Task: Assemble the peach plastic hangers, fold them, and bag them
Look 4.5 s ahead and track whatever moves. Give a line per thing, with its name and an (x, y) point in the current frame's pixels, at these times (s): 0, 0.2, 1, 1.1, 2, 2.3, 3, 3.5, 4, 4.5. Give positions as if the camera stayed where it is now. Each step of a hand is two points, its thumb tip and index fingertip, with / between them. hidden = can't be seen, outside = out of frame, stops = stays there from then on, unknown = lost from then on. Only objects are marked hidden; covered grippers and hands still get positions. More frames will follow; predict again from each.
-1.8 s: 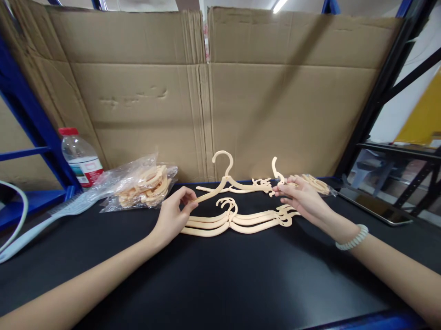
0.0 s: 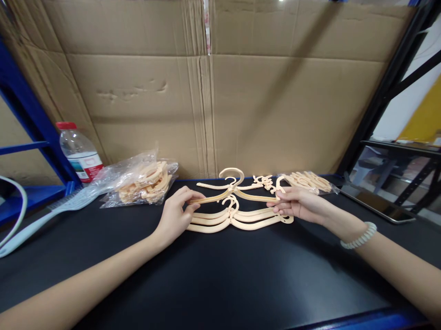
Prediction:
peach plastic hanger: (232, 189) (232, 190) (231, 187) (230, 187) (233, 191) (234, 185) (228, 188) (230, 213) (232, 226) (232, 217)
peach plastic hanger: (231, 222) (231, 222) (231, 222) (231, 222) (231, 222) (231, 222) (231, 222) (231, 222) (231, 222) (232, 212)
left hand: (198, 202)/(203, 201) (198, 202)/(204, 201) (197, 202)/(203, 201) (197, 202)/(203, 201) (197, 203)/(204, 202) (198, 203)/(205, 202) (194, 208)/(189, 215) (187, 223)/(182, 231) (190, 233)/(188, 242) (192, 220)/(190, 229)
right hand: (274, 195)/(281, 198) (272, 196)/(276, 197) (274, 194)/(280, 194) (274, 193)/(278, 194) (271, 197)/(277, 197) (273, 193)/(280, 194) (282, 182)/(279, 178) (292, 194)/(289, 196) (295, 220)/(292, 218) (288, 213)/(290, 210)

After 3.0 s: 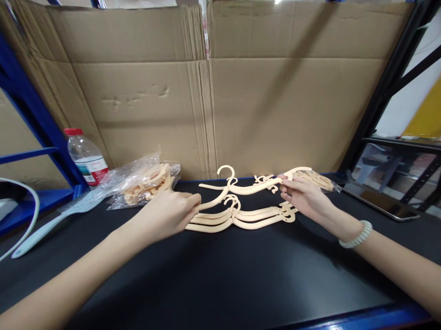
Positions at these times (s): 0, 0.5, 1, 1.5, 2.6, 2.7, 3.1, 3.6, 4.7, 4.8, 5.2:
peach plastic hanger: (229, 188) (231, 212) (234, 225) (233, 216) stops
peach plastic hanger: (232, 186) (232, 186) (232, 186) (232, 186) (232, 186) (232, 186) (232, 186) (232, 186) (232, 186) (233, 186) (231, 176)
peach plastic hanger: (233, 221) (233, 221) (233, 221) (233, 211) stops
peach plastic hanger: (233, 215) (233, 215) (233, 215) (233, 208) stops
left hand: (197, 208)/(192, 215) (190, 223)/(186, 230) (193, 232)/(192, 241) (195, 220)/(193, 229) (204, 222)/(212, 206) (204, 223)/(213, 205) (190, 201)/(191, 207) (186, 207)/(185, 213) (213, 188)/(217, 187) (215, 187)/(217, 188) (211, 178)/(213, 181)
right hand: (282, 181)/(279, 177) (292, 193)/(289, 195) (296, 218)/(294, 216) (289, 212)/(291, 209) (286, 217)/(275, 202) (286, 215)/(276, 201) (287, 193)/(286, 197) (291, 189)/(289, 194) (275, 190)/(272, 192) (275, 189)/(273, 193) (291, 164)/(286, 167)

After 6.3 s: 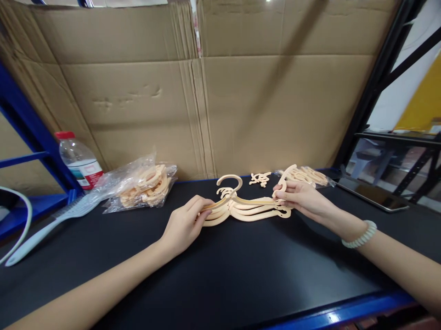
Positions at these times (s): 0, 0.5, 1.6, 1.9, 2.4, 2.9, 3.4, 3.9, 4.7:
peach plastic hanger: (230, 214) (230, 214) (230, 214) (230, 214) (230, 214) (230, 214) (234, 211) (236, 202) (235, 200)
peach plastic hanger: (233, 195) (234, 196) (224, 186) (220, 189) (232, 222) (233, 223) (234, 214) (236, 205) (235, 204)
peach plastic hanger: (230, 209) (230, 209) (230, 209) (230, 209) (230, 209) (230, 209) (234, 207) (236, 199) (235, 197)
peach plastic hanger: (230, 205) (230, 205) (230, 205) (230, 205) (230, 205) (230, 205) (234, 203) (236, 195) (235, 194)
peach plastic hanger: (230, 202) (230, 202) (230, 202) (230, 202) (230, 202) (230, 202) (234, 199) (236, 191) (235, 191)
left hand: (209, 209)/(213, 207) (208, 210)/(213, 208) (205, 206)/(209, 201) (197, 203)/(197, 204) (205, 228)/(202, 235) (212, 235)/(226, 222) (214, 224)/(217, 205) (218, 213)/(219, 197) (220, 230)/(229, 228)
right hand: (275, 193)/(276, 191) (274, 194)/(280, 200) (281, 180)/(276, 183) (286, 180)/(282, 179) (291, 207)/(291, 207) (274, 204)/(265, 196) (262, 219)/(253, 198) (260, 207)/(253, 190) (263, 204)/(255, 200)

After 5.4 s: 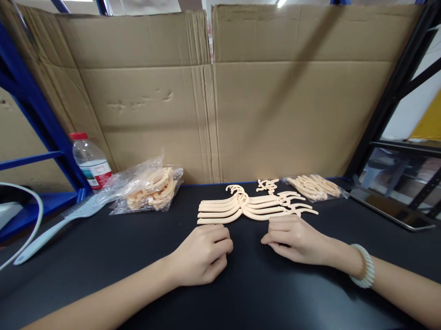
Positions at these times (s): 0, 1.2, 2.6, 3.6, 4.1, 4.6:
peach plastic hanger: (243, 213) (243, 213) (243, 213) (243, 213) (242, 212) (259, 205)
small curved peach hanger extension: hidden (264, 183) (269, 181) (210, 218) (190, 204) (178, 208)
left hand: (223, 250)/(228, 259) (225, 254)/(239, 258) (225, 253)/(239, 258) (229, 226)/(225, 232) (213, 211)/(210, 212) (202, 208)/(199, 209)
right hand: (271, 241)/(264, 246) (264, 185)/(263, 185) (269, 176)/(266, 179) (238, 226)/(233, 223) (253, 218)/(259, 222) (264, 210)/(263, 204)

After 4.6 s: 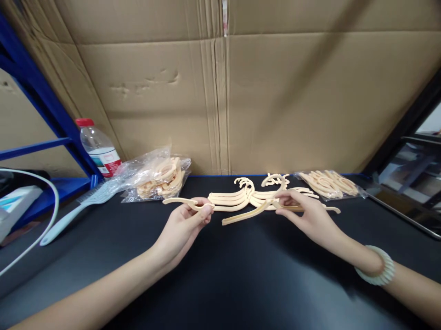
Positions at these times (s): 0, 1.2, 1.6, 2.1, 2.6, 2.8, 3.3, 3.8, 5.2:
peach plastic hanger: (270, 203) (278, 210) (278, 213) (276, 212) (275, 202) (276, 195) (264, 198) (257, 206) (256, 217)
small curved peach hanger extension: (189, 204) (204, 209) (201, 209) (198, 211) (194, 215) (193, 216) (197, 221) (197, 213) (187, 235)
left hand: (213, 205)/(209, 205) (222, 223)/(214, 225) (221, 231)/(210, 225) (222, 226)/(209, 226) (220, 219)/(209, 223) (220, 217)/(214, 220) (235, 277)/(256, 253) (242, 268)/(240, 219) (226, 245)/(236, 223)
right hand: (276, 208)/(275, 201) (284, 212)/(276, 213) (282, 215)/(274, 217) (282, 218)/(279, 217) (281, 213)/(280, 211) (280, 208)/(278, 201) (273, 209)/(270, 205) (268, 220)/(261, 215) (273, 231)/(272, 219)

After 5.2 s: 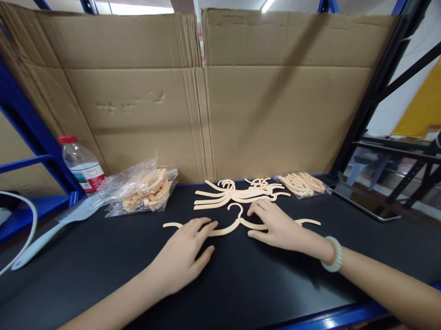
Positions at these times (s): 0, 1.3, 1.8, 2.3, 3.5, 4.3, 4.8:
peach plastic hanger: (231, 198) (231, 198) (231, 198) (231, 198) (231, 199) (255, 194) (256, 200)
small curved peach hanger extension: hidden hidden (256, 183) (256, 181) (174, 207) (176, 206) (182, 208)
left hand: (211, 247)/(220, 226) (210, 247)/(219, 242) (215, 261)/(224, 264) (214, 260)/(223, 265) (196, 216)/(194, 218) (191, 212)/(189, 215) (196, 219)/(192, 221)
right hand: (252, 230)/(251, 219) (282, 192)/(284, 195) (263, 184)/(257, 186) (261, 175)/(258, 179) (248, 202)/(249, 204) (264, 200)/(259, 197) (265, 202)/(261, 201)

